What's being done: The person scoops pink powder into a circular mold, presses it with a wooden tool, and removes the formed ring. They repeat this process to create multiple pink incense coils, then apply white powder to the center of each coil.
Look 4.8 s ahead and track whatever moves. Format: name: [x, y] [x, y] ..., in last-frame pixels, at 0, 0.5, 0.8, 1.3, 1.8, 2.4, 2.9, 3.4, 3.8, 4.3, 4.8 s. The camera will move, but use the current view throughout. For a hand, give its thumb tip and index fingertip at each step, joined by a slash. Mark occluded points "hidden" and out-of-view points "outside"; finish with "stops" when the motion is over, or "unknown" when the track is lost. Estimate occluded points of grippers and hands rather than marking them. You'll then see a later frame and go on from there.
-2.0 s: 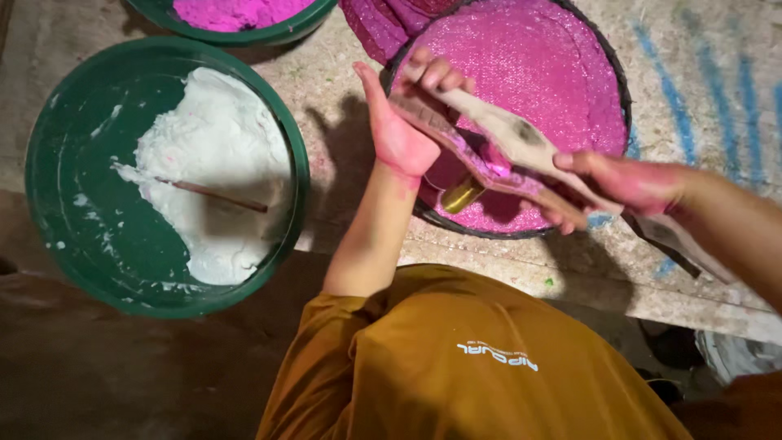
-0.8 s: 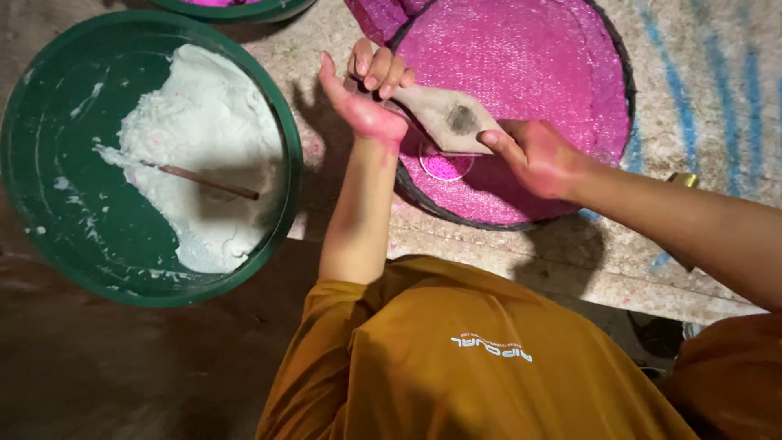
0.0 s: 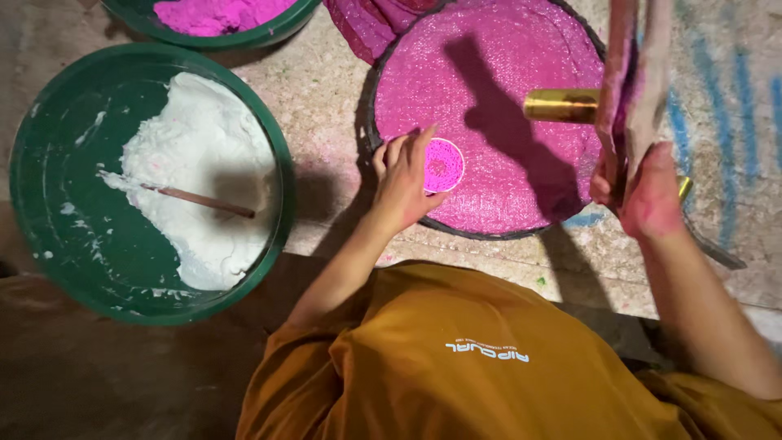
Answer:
wooden dough press with brass barrel: [623, 108] [630, 119] [501, 326] [367, 438] outside outside outside outside outside [27, 168] [42, 184]
white ring mold: [437, 165] [437, 105] [400, 104] stops
wooden spatula with pink dough: hidden outside outside outside outside outside outside outside [124, 27] [39, 19] outside
left hand: [449, 196]/[429, 123] [483, 151]/[460, 39] [515, 289]/[536, 273] [336, 416]/[349, 383] outside outside [2, 61]/outside outside outside [58, 189]/outside [52, 197]/[6, 161]
right hand: [674, 144]/[612, 155] [658, 170]/[616, 191] [579, 357]/[597, 276] outside/[455, 393] outside outside outside outside [142, 13]/[139, 15] [53, 135]/[8, 118] outside

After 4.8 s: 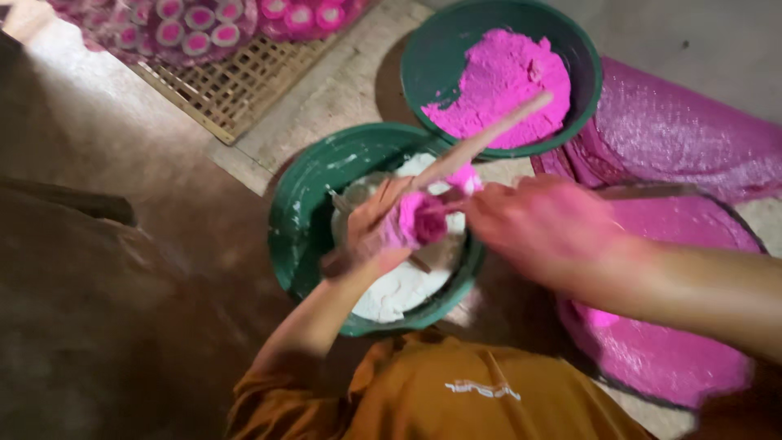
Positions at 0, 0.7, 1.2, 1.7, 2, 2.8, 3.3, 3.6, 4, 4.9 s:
wooden dough press with brass barrel: [422, 202] [440, 198] [414, 194] [411, 193] [388, 173] [417, 131] [396, 74] [447, 93] [622, 221] outside
wooden spatula with pink dough: [550, 199] [558, 216] [590, 208] [585, 204] [572, 222] [471, 201] [539, 106] [539, 88] [546, 100] [546, 100]
left hand: [421, 211]/[413, 181] [459, 222]/[456, 205] [428, 204]/[413, 165] [425, 203]/[405, 168] [403, 168]/[382, 152] [422, 139]/[406, 101] [418, 118]/[417, 104] [458, 139]/[462, 125] [561, 266]/[576, 225] [668, 238]/[671, 198]
right hand: [508, 229]/[478, 208] [485, 229]/[478, 211] [528, 225]/[491, 194] [526, 235]/[501, 209] [520, 233]/[497, 201] [482, 206]/[475, 174] [541, 142]/[541, 114] [532, 81]/[533, 53] outside/[760, 95] outside/[739, 393]

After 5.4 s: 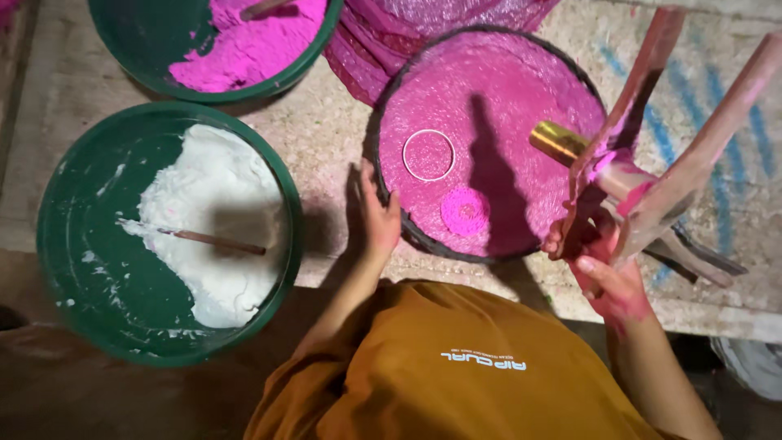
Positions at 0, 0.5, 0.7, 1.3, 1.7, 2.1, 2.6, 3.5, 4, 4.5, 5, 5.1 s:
wooden dough press with brass barrel: [623, 181] [588, 172] [558, 159] [452, 128] [434, 130] [434, 115] [454, 127] [609, 151] [605, 152] [505, 152] [419, 122] [414, 130]
white ring mold: [428, 155] [427, 168] [426, 161] [416, 156] [416, 156] [416, 156] [416, 156] [425, 121] [422, 140] [416, 154] stops
round tray with pink liner: [489, 144] [482, 121] [482, 121] [482, 121] [482, 121] [482, 121] [482, 121] [482, 121] [494, 147] stops
left hand: [398, 191]/[369, 158] [416, 208]/[425, 188] [418, 192]/[423, 160] [335, 76]/[353, 71] [331, 82]/[345, 84] [332, 58]/[347, 64] [360, 78]/[374, 77] [423, 144]/[396, 86] [408, 172]/[410, 161] [401, 139]/[406, 103] [301, 73]/[333, 88] [305, 81]/[332, 95]
right hand: [581, 265]/[574, 215] [557, 254]/[547, 208] [544, 239]/[531, 194] [502, 130]/[506, 183] [473, 140]/[498, 193] [466, 133]/[482, 156] [494, 139]/[519, 176] [663, 201]/[586, 195] [650, 208]/[576, 195] [553, 179]/[524, 208] [451, 136]/[458, 150] [444, 142]/[456, 159]

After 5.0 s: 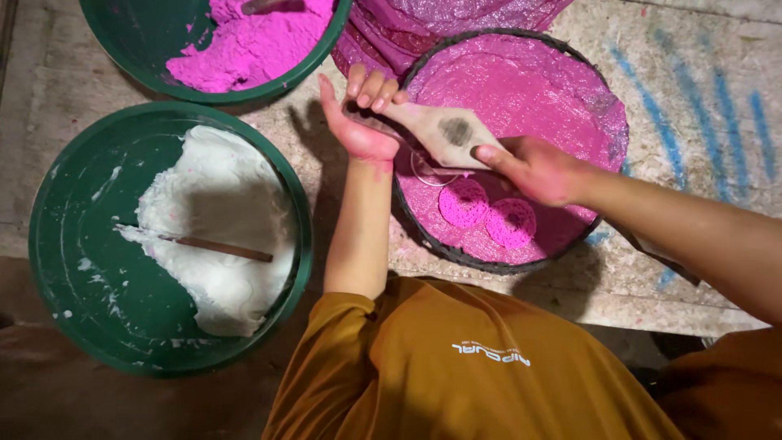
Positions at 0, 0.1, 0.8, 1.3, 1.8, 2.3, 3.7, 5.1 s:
wooden dough press with brass barrel: [446, 134] [440, 142] [431, 134] [591, 120] [666, 180] [465, 346] [5, 43] [40, 122]
white ring mold: [435, 163] [435, 163] [435, 163] [428, 157] [458, 109] [435, 115] stops
wooden spatula with pink dough: [269, 5] [269, 5] [269, 5] [269, 5] [269, 5] [269, 5] hidden [148, 102]
left hand: [319, 80]/[353, 96] [323, 88]/[352, 104] [325, 77]/[344, 97] [430, 171]/[426, 109] [459, 151]/[464, 66] [469, 374]/[508, 310] [66, 71]/[75, 67] [66, 140]/[1, 89]
right hand: [482, 151]/[483, 162] [475, 157]/[480, 172] [461, 153]/[471, 149] [634, 148]/[604, 178] [695, 219]/[629, 224] [530, 378]/[535, 302] [215, 37]/[230, 32] [178, 101]/[164, 96]

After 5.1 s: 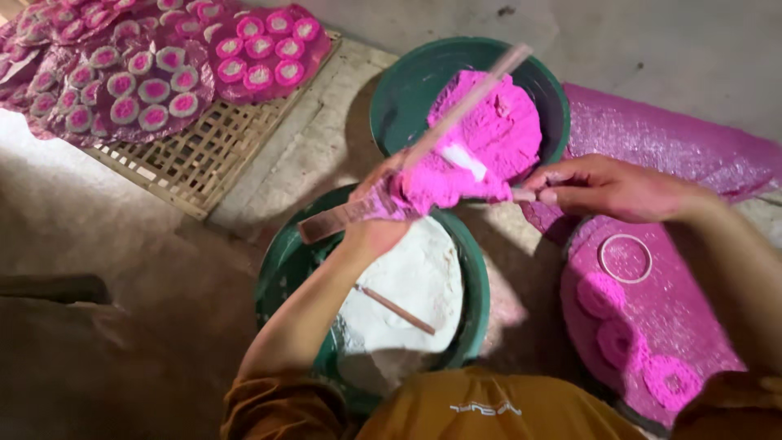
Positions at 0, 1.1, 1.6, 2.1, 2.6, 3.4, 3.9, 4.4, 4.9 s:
wooden dough press with brass barrel: [409, 177] [413, 266] [406, 269] [378, 220] [398, 206] [455, 216] [647, 366] [733, 439] outside
round tray with pink liner: [670, 320] [670, 320] [670, 320] [670, 320] [670, 320] [670, 320] [670, 320] [670, 320] [658, 301]
wooden spatula with pink dough: [523, 194] [620, 290] [627, 289] [612, 259] [486, 244] [486, 186] [486, 155] stops
left hand: [417, 192]/[402, 153] [437, 282]/[428, 240] [435, 276]/[418, 226] [410, 235]/[387, 197] [426, 233]/[402, 186] [450, 265]/[464, 244] [582, 352]/[594, 314] [678, 427]/[708, 408] [604, 220]/[594, 206]
right hand: [542, 200]/[519, 192] [607, 343]/[581, 305] [577, 317]/[559, 293] [566, 283]/[557, 258] [510, 284]/[491, 253] [540, 159]/[530, 117] outside outside outside

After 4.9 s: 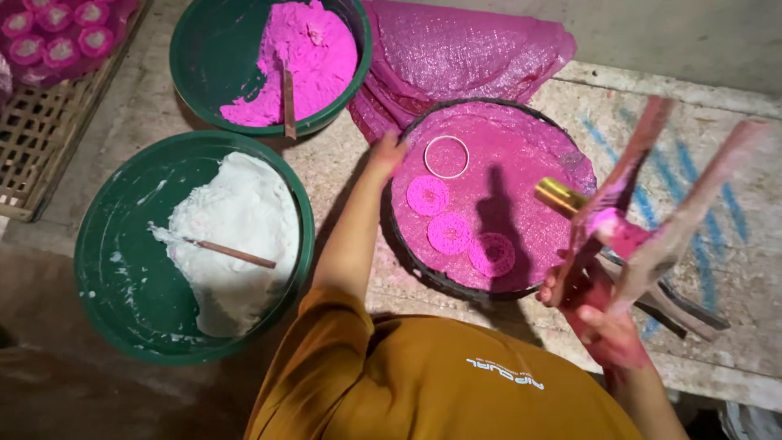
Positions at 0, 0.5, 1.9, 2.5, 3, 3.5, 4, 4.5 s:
wooden dough press with brass barrel: [617, 230] [592, 202] [454, 165] [459, 156] [461, 183] [587, 204] [623, 222] [614, 216]
white ring mold: [446, 156] [446, 156] [446, 156] [446, 156] [443, 184] [441, 207] [453, 162] [451, 194]
round tray with pink liner: [491, 199] [489, 192] [483, 164] [483, 164] [483, 164] [483, 164] [497, 194] [505, 190]
left hand: [416, 140]/[408, 128] [407, 243]/[387, 221] [369, 116]/[380, 113] [374, 108]/[394, 106] [384, 130]/[406, 125] [442, 234]/[444, 171] [415, 164]/[411, 132] [444, 218]/[444, 209]
right hand: [583, 318]/[560, 262] [572, 283]/[552, 236] [497, 174]/[494, 217] [490, 172]/[495, 191] [506, 199]/[506, 229] [642, 237]/[590, 245] [678, 275]/[609, 264] [662, 264]/[601, 259]

